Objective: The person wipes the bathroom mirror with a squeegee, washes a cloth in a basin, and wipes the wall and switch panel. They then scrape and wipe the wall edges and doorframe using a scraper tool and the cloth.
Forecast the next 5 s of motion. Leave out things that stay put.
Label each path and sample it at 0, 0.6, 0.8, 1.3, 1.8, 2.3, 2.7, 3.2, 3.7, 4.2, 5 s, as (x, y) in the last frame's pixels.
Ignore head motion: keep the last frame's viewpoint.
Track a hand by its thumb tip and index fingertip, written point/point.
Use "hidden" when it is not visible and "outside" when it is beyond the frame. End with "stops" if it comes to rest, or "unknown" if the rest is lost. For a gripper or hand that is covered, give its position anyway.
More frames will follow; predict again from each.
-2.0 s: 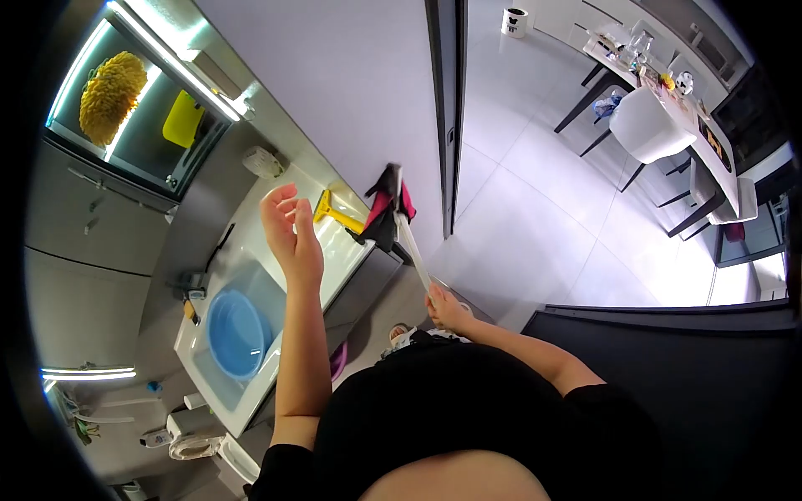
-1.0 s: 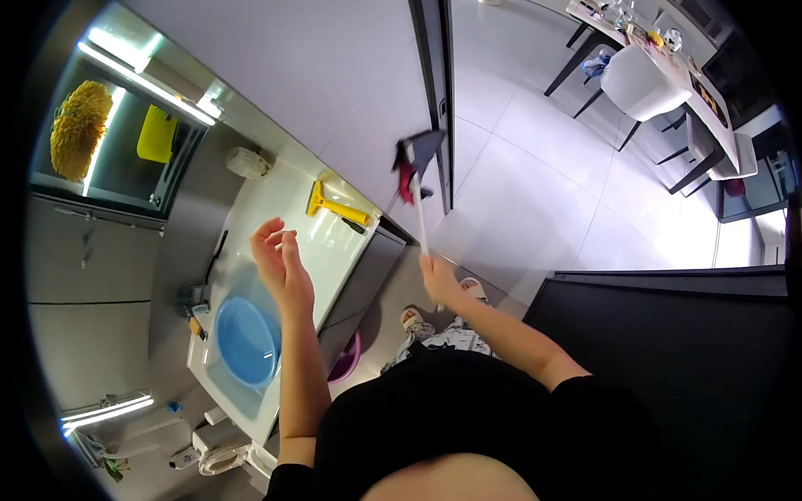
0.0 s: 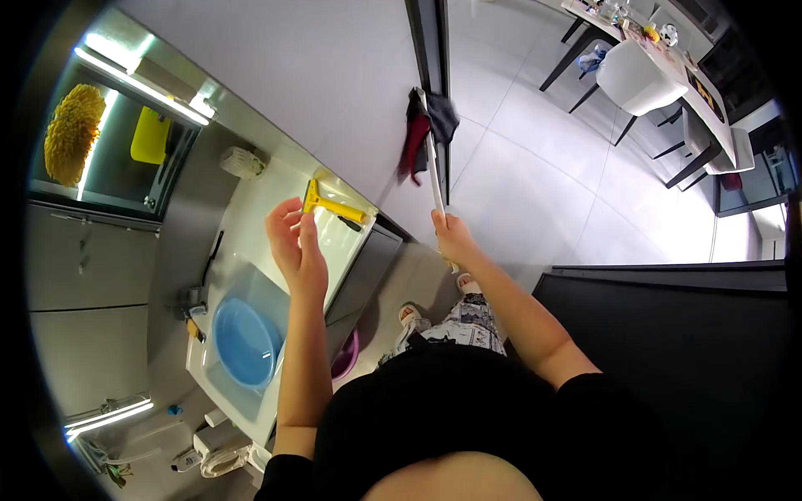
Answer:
white squeegee: (432, 160) (437, 175) (421, 213) (429, 205) (401, 228) (420, 239) (421, 205) (416, 214) (392, 252) (387, 256) (394, 264)
red and dark gray cloth: (425, 132) (433, 144) (419, 172) (427, 184) (395, 190) (411, 218) (416, 184) (417, 194) (390, 230) (384, 242) (393, 238)
left hand: (308, 215)/(299, 201) (303, 231)/(297, 219) (307, 238)/(300, 226) (341, 243)/(338, 229) (336, 244)/(333, 230) (356, 245)/(350, 229) (366, 251)/(361, 236) (396, 264)/(394, 249) (388, 255)/(383, 243) (384, 253)/(378, 242) (389, 256)/(382, 239)
right hand: (432, 217)/(434, 240) (435, 210)/(434, 236) (416, 247)/(420, 269) (422, 233)/(424, 253) (404, 278)/(409, 290) (424, 269)/(432, 280) (415, 241)/(420, 254) (405, 236)/(407, 249) (389, 285)/(391, 299) (396, 284)/(405, 294) (407, 296)/(410, 303)

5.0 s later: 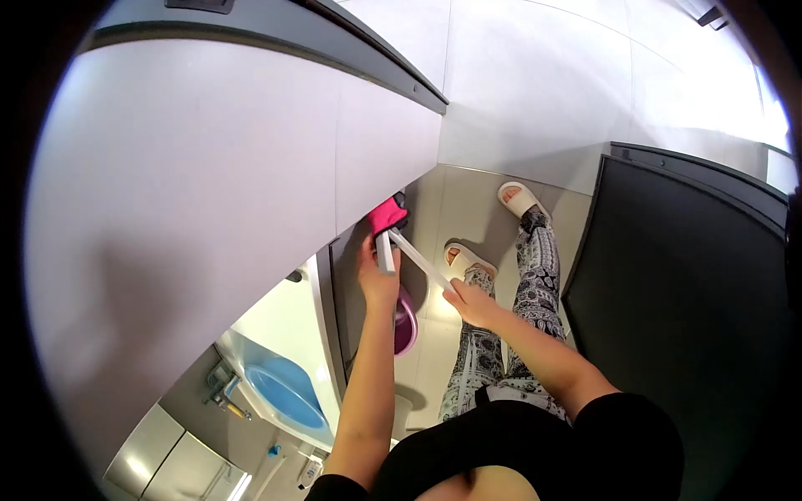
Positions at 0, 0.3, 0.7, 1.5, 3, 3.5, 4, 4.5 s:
white squeegee: (407, 249) (435, 269) (523, 268) (317, 391) (317, 333) (357, 342) (315, 334) (327, 322)
red and dark gray cloth: (388, 215) (410, 226) (399, 289) (396, 281) (363, 179) (411, 165) (366, 306) (287, 360)
yellow scraper: (258, 257) (258, 257) (258, 257) (258, 257) (258, 257) (258, 257) (258, 257) (253, 296)
left hand: (394, 251)/(370, 231) (410, 260)/(400, 254) (407, 324)/(405, 296) (359, 399)/(356, 372) (343, 337)/(306, 330) (338, 345)/(307, 330) (272, 338)/(277, 336) (287, 368)/(272, 364)
right hand: (444, 293)/(453, 294) (474, 319)/(478, 317) (542, 327)/(543, 313) (410, 323)/(407, 293) (348, 214)/(360, 156) (405, 173)/(416, 144) (358, 312)/(361, 306) (250, 322)/(237, 307)

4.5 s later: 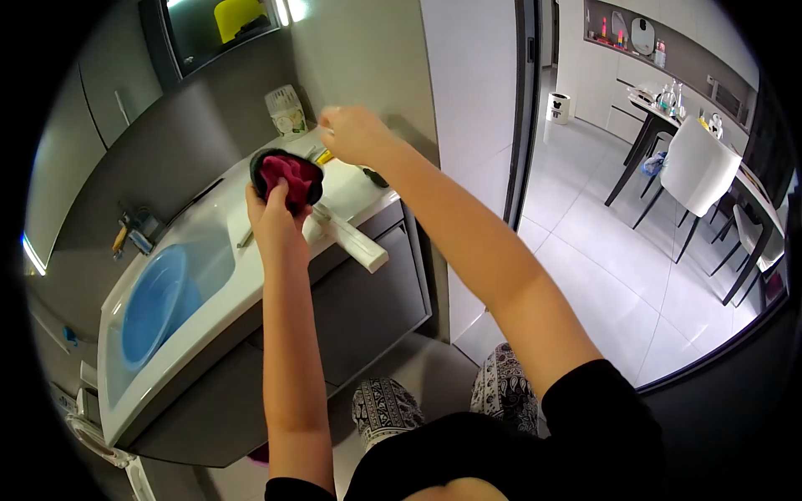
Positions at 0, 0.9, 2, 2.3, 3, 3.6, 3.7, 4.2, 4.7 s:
red and dark gray cloth: (287, 179) (307, 173) (323, 174) (325, 174) (325, 176) (325, 176) (324, 176) (324, 176) (262, 190)
yellow scraper: (325, 155) (452, 71) (500, 94) (501, 92) (504, 93) (506, 95) (507, 96) (508, 85) (488, 110)
left hand: (282, 176)/(275, 168) (305, 181)/(295, 166) (310, 174)/(304, 160) (312, 173)/(306, 160) (313, 175)/(310, 163) (314, 175)/(308, 162) (312, 176)/(306, 160) (313, 176)/(307, 161) (258, 188)/(246, 186)
right hand: (323, 136)/(324, 131) (471, 129)/(478, 87) (516, 130)/(520, 103) (520, 130)/(522, 102) (530, 128)/(525, 101) (535, 128)/(528, 103) (535, 131)/(528, 107) (533, 118)/(530, 93) (503, 170)/(503, 120)

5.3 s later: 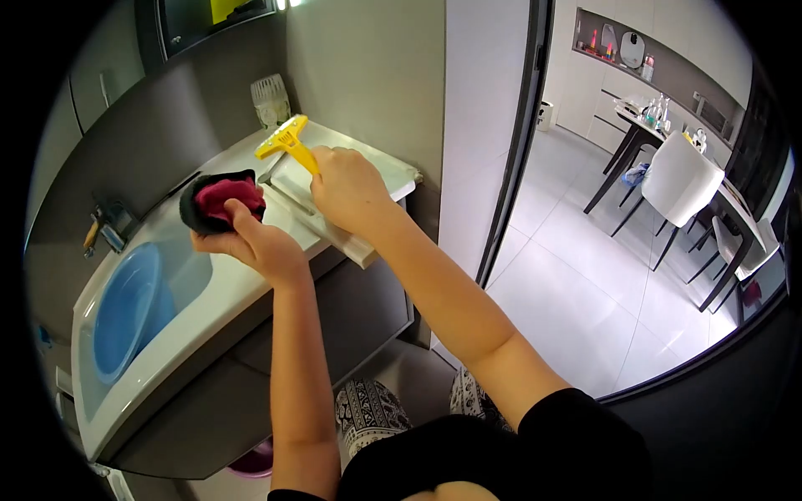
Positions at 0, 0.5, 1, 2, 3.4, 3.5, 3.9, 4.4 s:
red and dark gray cloth: (223, 202) (226, 198) (263, 172) (275, 171) stops
yellow scraper: (294, 148) (421, 161) (435, 196) (422, 189) (437, 216) stops
left hand: (228, 199)/(205, 209) (235, 198)/(209, 199) (271, 179)/(252, 165) (280, 179)/(269, 165) stops
right hand: (321, 180)/(319, 160) (449, 225)/(432, 160) (445, 242)/(435, 187) (427, 226)/(427, 177) (442, 260)/(442, 206) stops

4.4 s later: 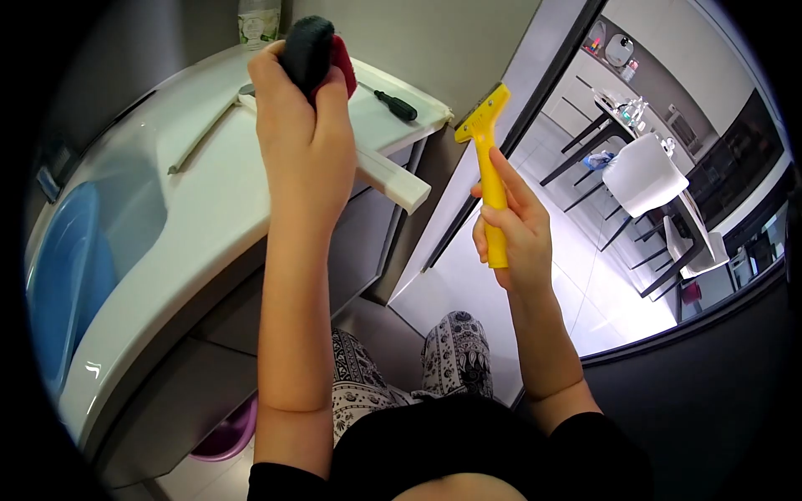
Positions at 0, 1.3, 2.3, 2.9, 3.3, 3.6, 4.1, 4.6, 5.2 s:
yellow scraper: (487, 160) (499, 153) (489, 131) (496, 136) (493, 133) (494, 132) (494, 134) (532, 108) (597, 162)
right hand: (488, 214)/(493, 153) (497, 211)/(501, 146) (496, 186)/(496, 125) (502, 181)/(499, 122) (501, 181)/(499, 123) (502, 182)/(501, 123) (498, 181)/(497, 123) (545, 175)/(534, 122) (626, 238)/(607, 152)

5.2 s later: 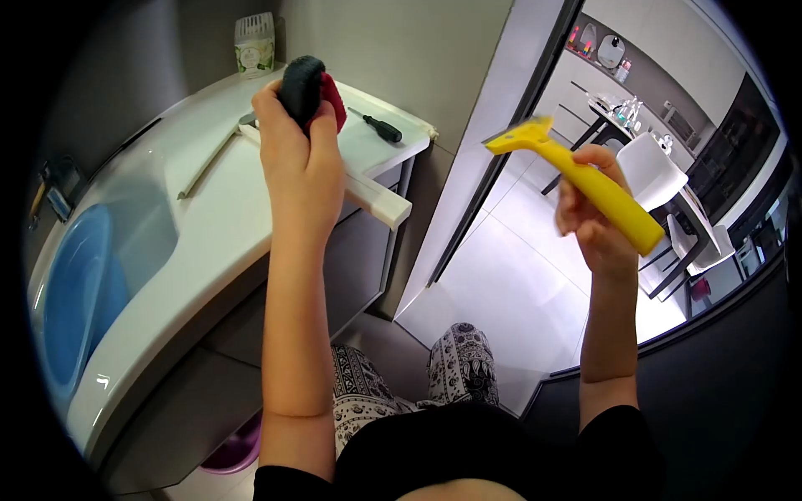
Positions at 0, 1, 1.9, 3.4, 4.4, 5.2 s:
yellow scraper: (566, 167) (458, 83) (462, 80) (454, 76) stops
right hand: (599, 238)/(579, 155) (446, 73)/(461, 65) (449, 82)/(463, 77) (437, 87)/(468, 85) stops

